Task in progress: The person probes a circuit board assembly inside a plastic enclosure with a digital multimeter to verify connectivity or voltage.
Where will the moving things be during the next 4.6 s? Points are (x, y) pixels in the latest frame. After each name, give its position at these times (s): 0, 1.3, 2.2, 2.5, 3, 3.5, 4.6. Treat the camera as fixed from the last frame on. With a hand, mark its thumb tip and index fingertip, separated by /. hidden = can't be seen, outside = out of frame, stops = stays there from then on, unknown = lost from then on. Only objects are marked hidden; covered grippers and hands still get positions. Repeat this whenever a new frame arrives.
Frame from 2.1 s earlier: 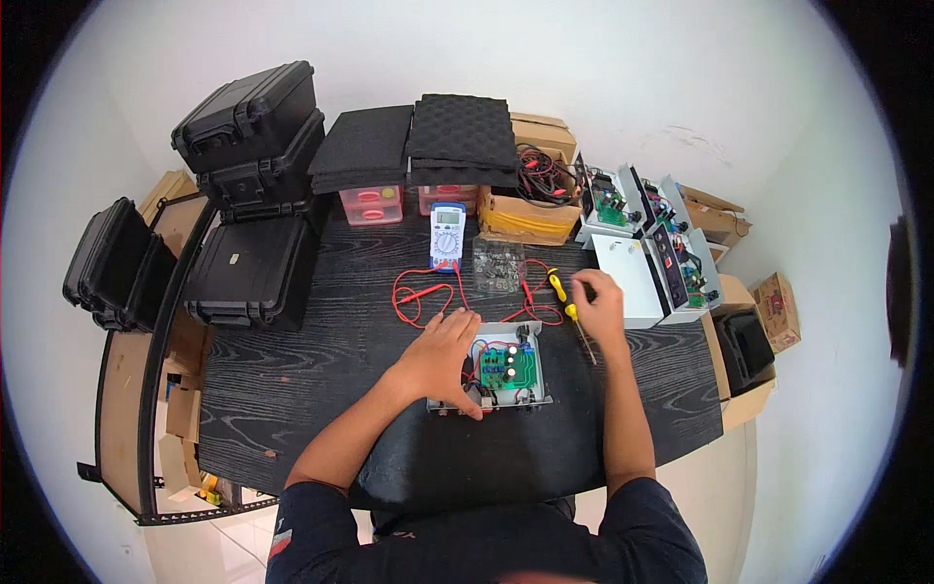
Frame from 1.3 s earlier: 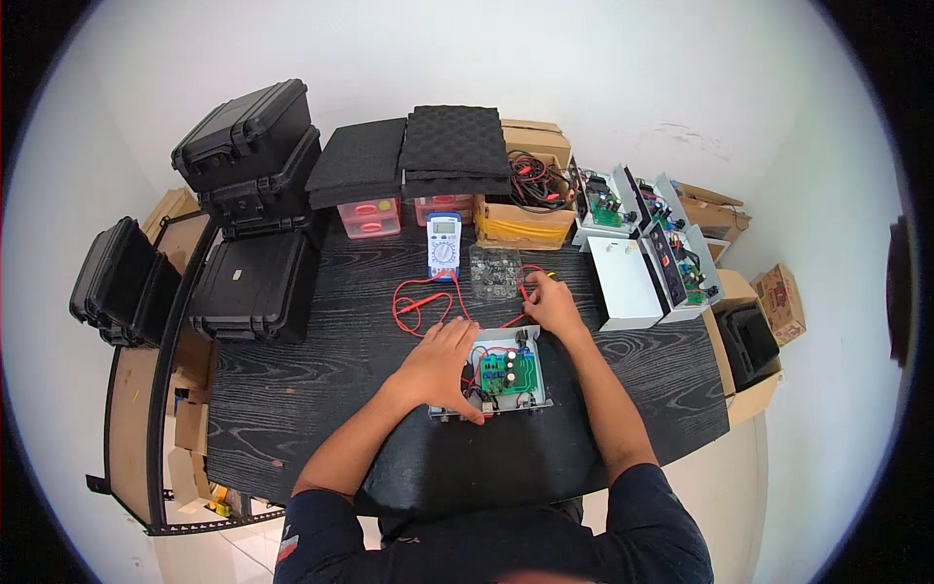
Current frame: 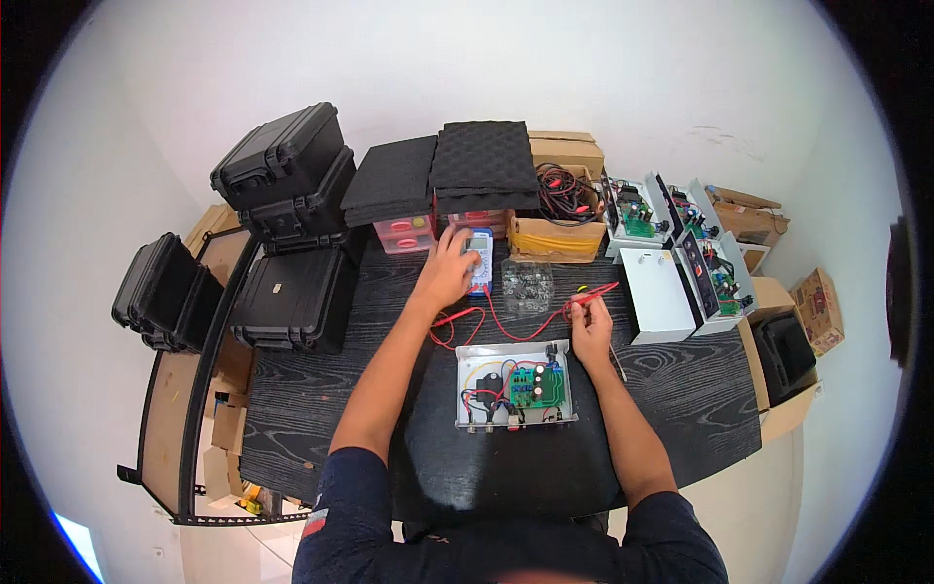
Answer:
red multimeter test probe: (588, 295) (586, 299) (604, 336) (610, 339) (592, 352) (581, 354) (578, 356)
red multimeter test probe: (455, 315) (455, 315) (452, 289) (422, 284) (479, 307) (511, 348) (516, 349)
left hand: (469, 274)/(473, 263) (466, 287)/(459, 280) (452, 288)/(458, 283) (431, 282)/(421, 285) (483, 309)/(487, 308) (522, 361)/(521, 354) (525, 366)/(525, 359)
right hand: (576, 302)/(575, 300) (571, 307)/(570, 304) (593, 338)/(593, 331) (596, 340)/(597, 335) (578, 355)/(579, 354) (566, 361)/(567, 358) (565, 362)/(568, 360)

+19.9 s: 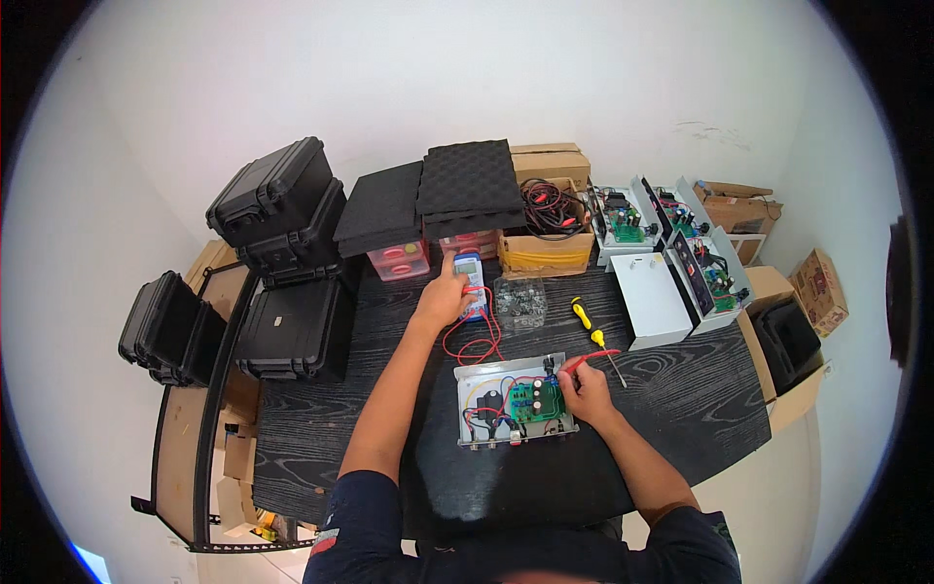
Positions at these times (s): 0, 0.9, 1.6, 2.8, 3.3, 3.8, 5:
red multimeter test probe: (574, 365) (575, 367) (550, 381) (538, 399) stops
red multimeter test probe: (474, 358) (449, 346) (486, 386) (487, 392) stops
left hand: (473, 301)/(463, 288) (445, 320)/(460, 330) (502, 394)/(499, 384) stops
right hand: (560, 374)/(563, 371) (560, 375)/(564, 373) (539, 384)/(539, 382) (535, 404)/(531, 397) stops

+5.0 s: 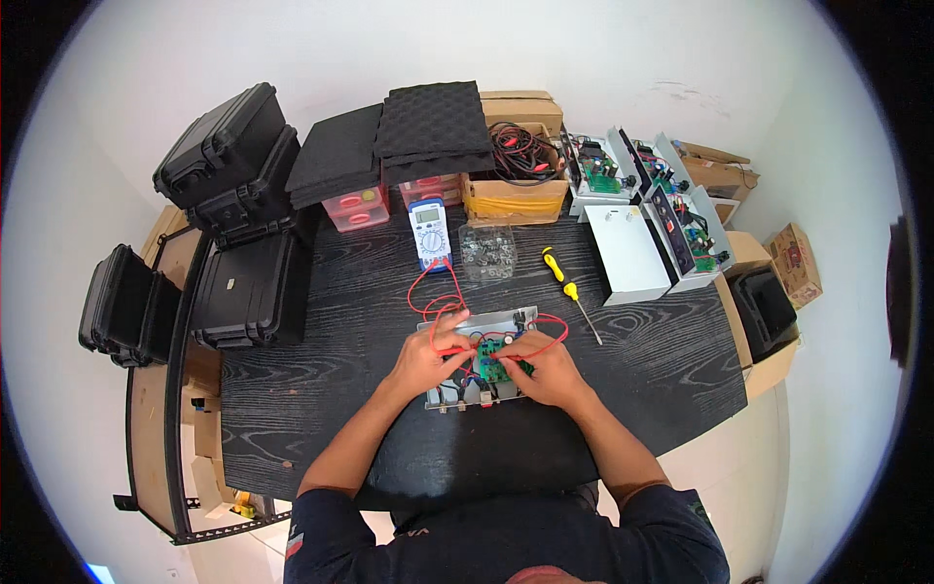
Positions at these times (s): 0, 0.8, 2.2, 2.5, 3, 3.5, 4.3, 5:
red multimeter test probe: (454, 350) (472, 331) stops
left hand: (470, 353)/(466, 346) (482, 346)/(480, 337) stops

